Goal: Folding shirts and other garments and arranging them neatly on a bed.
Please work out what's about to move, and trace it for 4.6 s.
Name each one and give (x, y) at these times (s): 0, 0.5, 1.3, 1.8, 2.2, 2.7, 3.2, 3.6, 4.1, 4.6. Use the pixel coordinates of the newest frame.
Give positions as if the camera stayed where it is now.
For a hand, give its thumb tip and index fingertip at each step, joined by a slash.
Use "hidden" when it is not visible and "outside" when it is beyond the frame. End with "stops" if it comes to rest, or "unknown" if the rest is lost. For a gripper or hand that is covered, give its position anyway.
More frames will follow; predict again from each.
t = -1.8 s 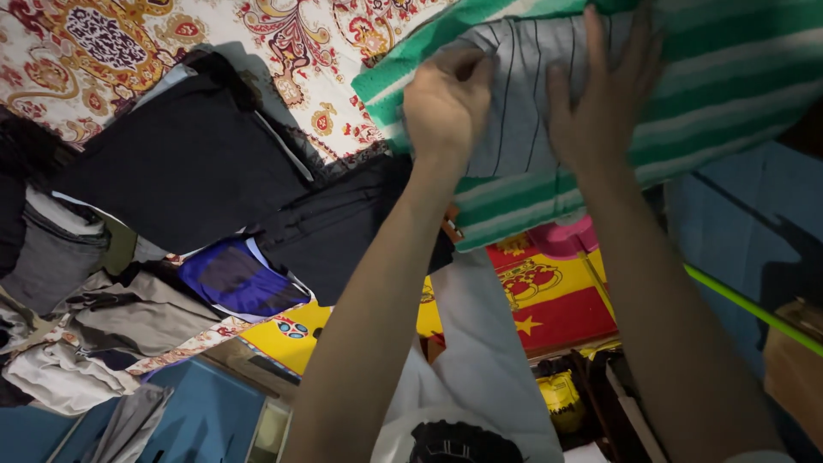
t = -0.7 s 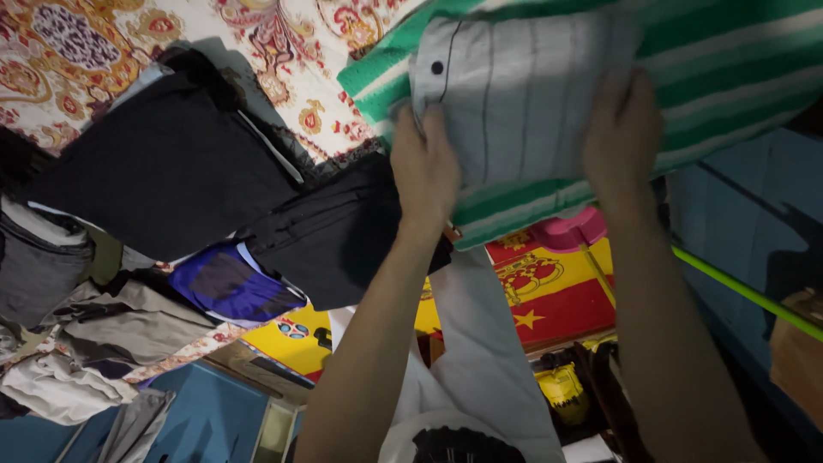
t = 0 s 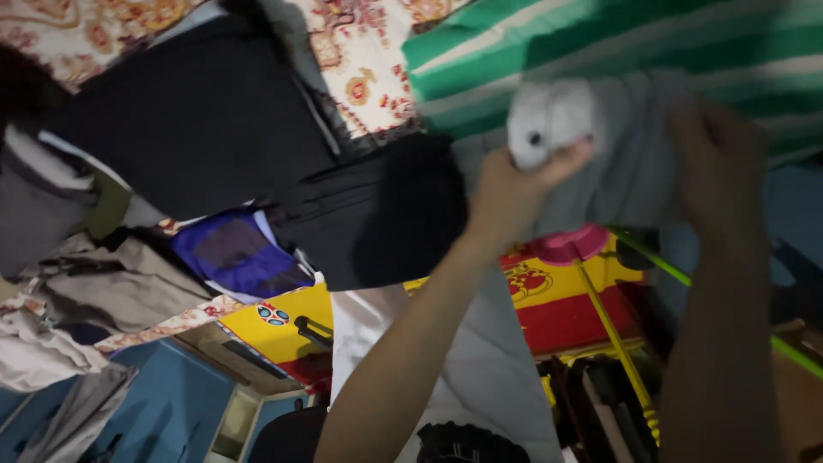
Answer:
folded gray pinstriped shirt: (602, 148) (451, 327) (342, 246) (351, 248) (336, 268) (336, 268) (336, 268) hidden hidden hidden
left hand: (578, 148)/(570, 133) (386, 363)/(383, 300) (345, 284)/(297, 245) (368, 279)/(336, 238) outside outside outside outside outside outside
right hand: (679, 120)/(686, 154) (530, 285)/(502, 257) (353, 250)/(352, 198) (354, 251)/(347, 204) outside outside outside outside outside outside

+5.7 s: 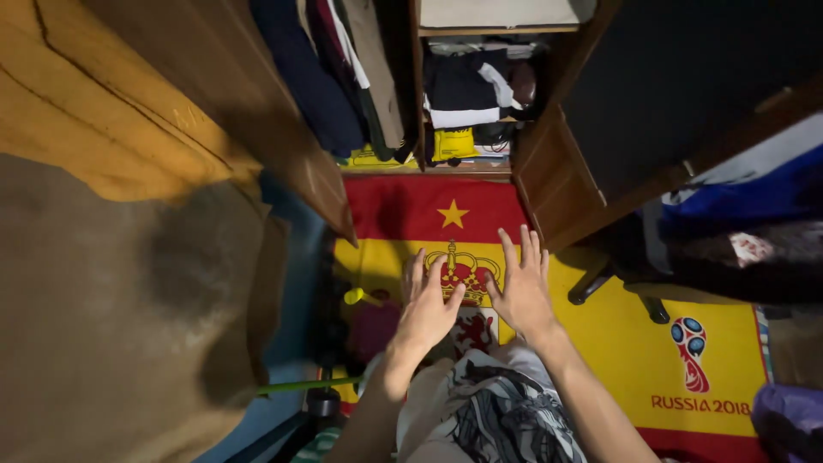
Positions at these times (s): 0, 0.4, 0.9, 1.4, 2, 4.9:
left hand: (462, 287)/(441, 256) (463, 240)/(438, 210) (499, 129)/(476, 98) (532, 79)/(513, 47) (529, 50)/(510, 21) unknown
right hand: (485, 277)/(504, 231) (481, 225)/(499, 179) (517, 118)/(533, 68) (553, 69)/(568, 15) (561, 19)/outside outside

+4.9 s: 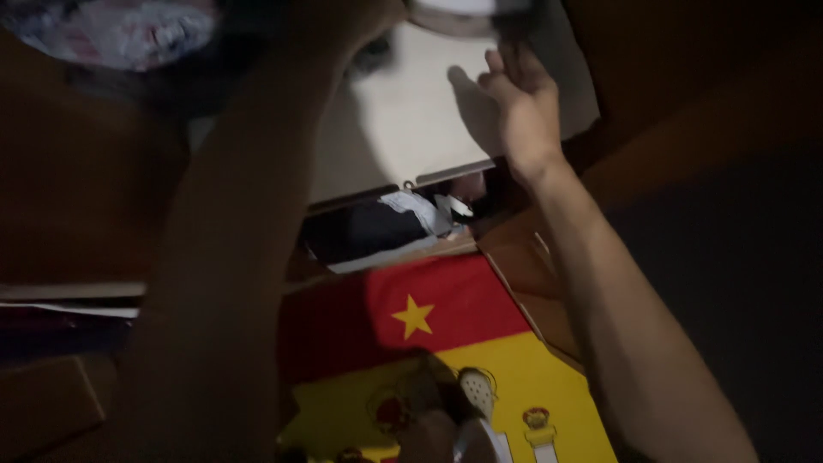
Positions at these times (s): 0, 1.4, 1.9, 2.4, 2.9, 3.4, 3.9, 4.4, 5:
right hand: (488, 80)/(488, 58) outside unknown

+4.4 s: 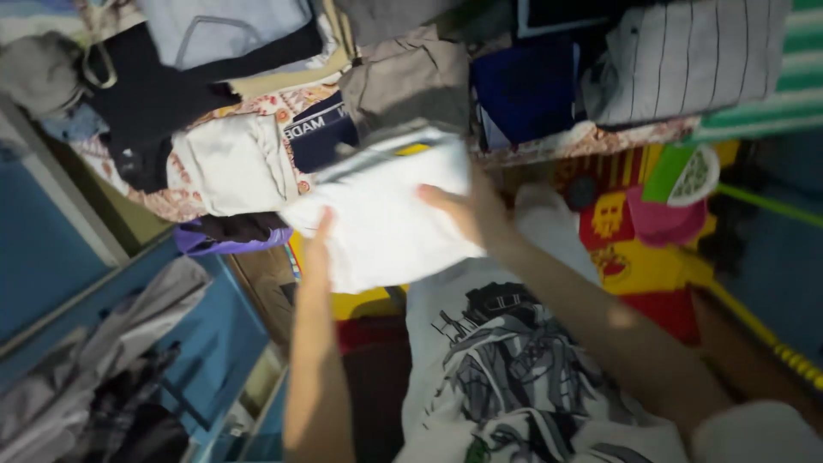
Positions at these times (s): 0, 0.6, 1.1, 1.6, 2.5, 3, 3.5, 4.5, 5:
stack of folded white shirts: (386, 212) (403, 248) (452, 304) (454, 255) (546, 146) (535, 80) (532, 79) (529, 106) (529, 106)
left hand: (330, 213)/(337, 207) (345, 230)/(352, 211) (403, 307)/(404, 276) (408, 263)/(409, 236) (491, 146)/(488, 133) (505, 96)/(464, 78) (528, 100)/(543, 62) (518, 139)/(515, 99) (470, 273)/(429, 259)
right hand: (424, 192)/(433, 161) (445, 240)/(458, 194) (490, 289)/(515, 242) (495, 237)/(509, 205) (598, 113)/(601, 91) (578, 89)/(597, 30) (544, 121)/(549, 60) (554, 128)/(562, 61) (587, 204)/(593, 137)

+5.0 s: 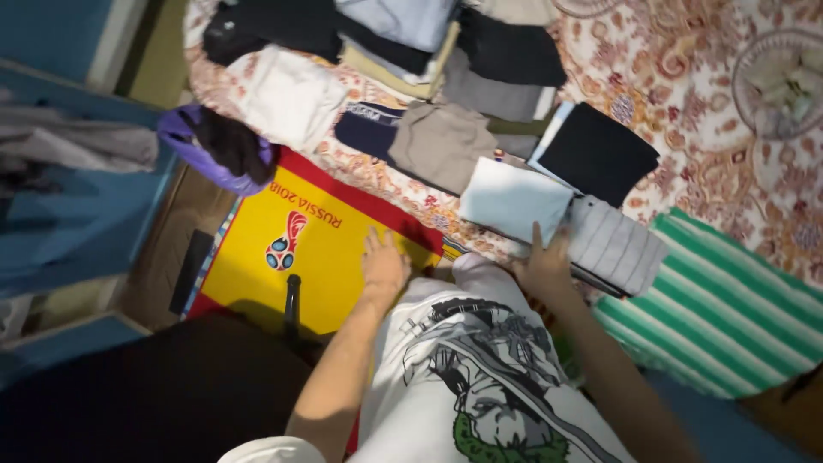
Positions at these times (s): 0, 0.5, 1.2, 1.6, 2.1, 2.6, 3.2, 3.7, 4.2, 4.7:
left hand: (407, 259)/(386, 230) (343, 316)/(313, 293) (378, 332)/(341, 322) (434, 352)/(397, 357) outside outside outside outside outside outside
right hand: (511, 264)/(538, 220) (409, 277)/(426, 228) (396, 321)/(371, 267) (431, 346)/(385, 310) (448, 461)/(385, 452) outside outside outside outside outside

